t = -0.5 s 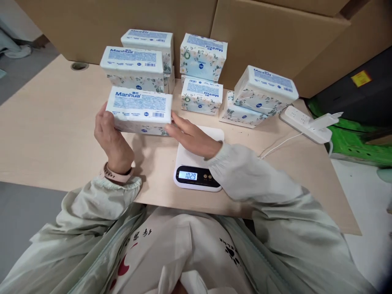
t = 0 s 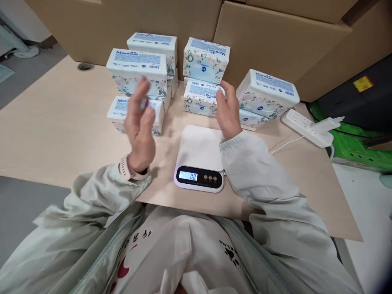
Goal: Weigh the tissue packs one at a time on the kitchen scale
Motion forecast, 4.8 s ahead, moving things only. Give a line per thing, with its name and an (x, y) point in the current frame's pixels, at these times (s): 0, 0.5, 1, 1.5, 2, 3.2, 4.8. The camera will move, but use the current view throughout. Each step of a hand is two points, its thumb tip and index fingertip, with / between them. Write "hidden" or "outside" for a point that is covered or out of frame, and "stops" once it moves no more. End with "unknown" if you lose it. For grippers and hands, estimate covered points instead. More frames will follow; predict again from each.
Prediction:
Manhua floral tissue pack: (202, 97) (204, 96) (209, 139) (121, 96) stops
right hand: (216, 89)/(213, 82) (221, 96)/(225, 87) (245, 166)/(248, 143) (264, 160)/(255, 149) (264, 161)/(248, 151) (260, 160)/(242, 149) unknown

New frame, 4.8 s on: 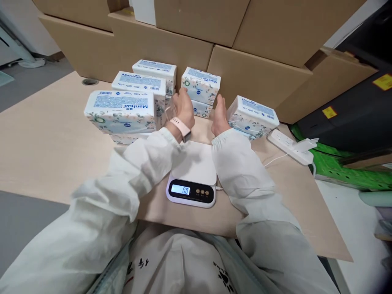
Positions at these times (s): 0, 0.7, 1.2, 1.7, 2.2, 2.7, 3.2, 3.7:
Manhua floral tissue pack: (200, 85) (206, 110) (212, 139) (200, 155) stops
Manhua floral tissue pack: (200, 109) hidden hidden (198, 121) stops

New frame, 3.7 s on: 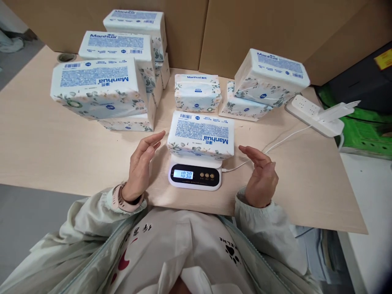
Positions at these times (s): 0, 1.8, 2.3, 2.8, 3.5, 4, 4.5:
Manhua floral tissue pack: (201, 136) (202, 36) (202, 49) (202, 65) stops
Manhua floral tissue pack: (197, 92) (197, 92) (197, 92) (200, 139) stops
right hand: (275, 162)/(244, 151) (221, 49)/(223, 35) unknown

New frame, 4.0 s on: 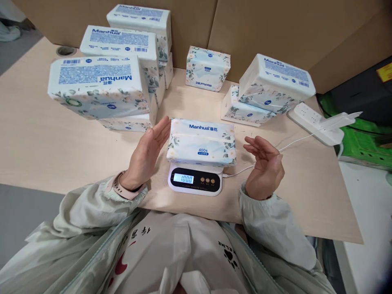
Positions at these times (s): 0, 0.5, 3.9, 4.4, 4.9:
Manhua floral tissue pack: (276, 82) (276, 82) (215, 127) (203, 134) (203, 134)
left hand: (151, 124)/(172, 119) (153, 124)/(175, 122) (184, 156)/(186, 112) (138, 135)/(160, 111) (136, 134)/(167, 119)
right hand: (280, 153)/(256, 139) (281, 154)/(256, 140) (252, 165)/(247, 121) (282, 156)/(256, 141) (287, 160)/(256, 149)

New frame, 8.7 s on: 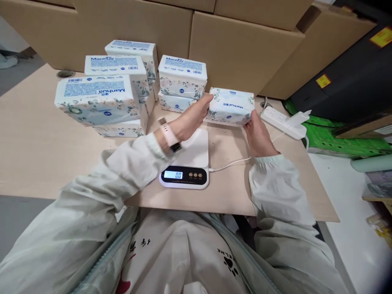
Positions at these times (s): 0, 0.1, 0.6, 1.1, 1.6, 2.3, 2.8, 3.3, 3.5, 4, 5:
Manhua floral tissue pack: (230, 107) (232, 104) (189, 132) stops
left hand: (217, 92)/(229, 94) (206, 102)/(224, 107) (141, 136)/(158, 128) (130, 129)/(158, 121) (130, 128)/(159, 124) (133, 128)/(161, 124) (135, 128)/(162, 125) (134, 127)/(160, 124) (134, 126)/(160, 123) (132, 126)/(160, 124) (131, 122)/(159, 122)
right hand: (253, 107)/(243, 105) (256, 114)/(247, 106) (224, 150)/(222, 133) (243, 146)/(230, 138) (243, 147)/(229, 140) (244, 145)/(230, 139) (244, 147)/(231, 140) (244, 147)/(230, 140) (243, 147)/(230, 140) (243, 147)/(228, 142) (239, 147)/(228, 142)

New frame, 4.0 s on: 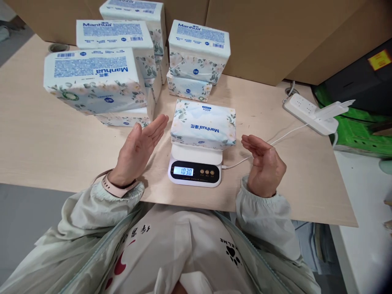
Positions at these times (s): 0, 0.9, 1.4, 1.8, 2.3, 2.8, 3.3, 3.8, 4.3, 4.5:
Manhua floral tissue pack: (96, 80) (96, 80) (96, 80) (96, 80) (96, 80) (184, 103) (210, 124) stops
Manhua floral tissue pack: (203, 124) (203, 124) (210, 120) (258, 109) (261, 103) stops
left hand: (138, 117)/(170, 113) (136, 112)/(168, 111) (198, 95)/(206, 105) (259, 88)/(261, 95) outside unknown
right hand: (271, 147)/(250, 138) (265, 147)/(250, 139) (228, 133)/(243, 103) (259, 114)/(285, 92) (175, 77)/(165, 84) (239, 127)/(221, 93) (274, 153)/(287, 125) (282, 147)/(271, 129) (265, 146)/(259, 140) (269, 146)/(259, 141)

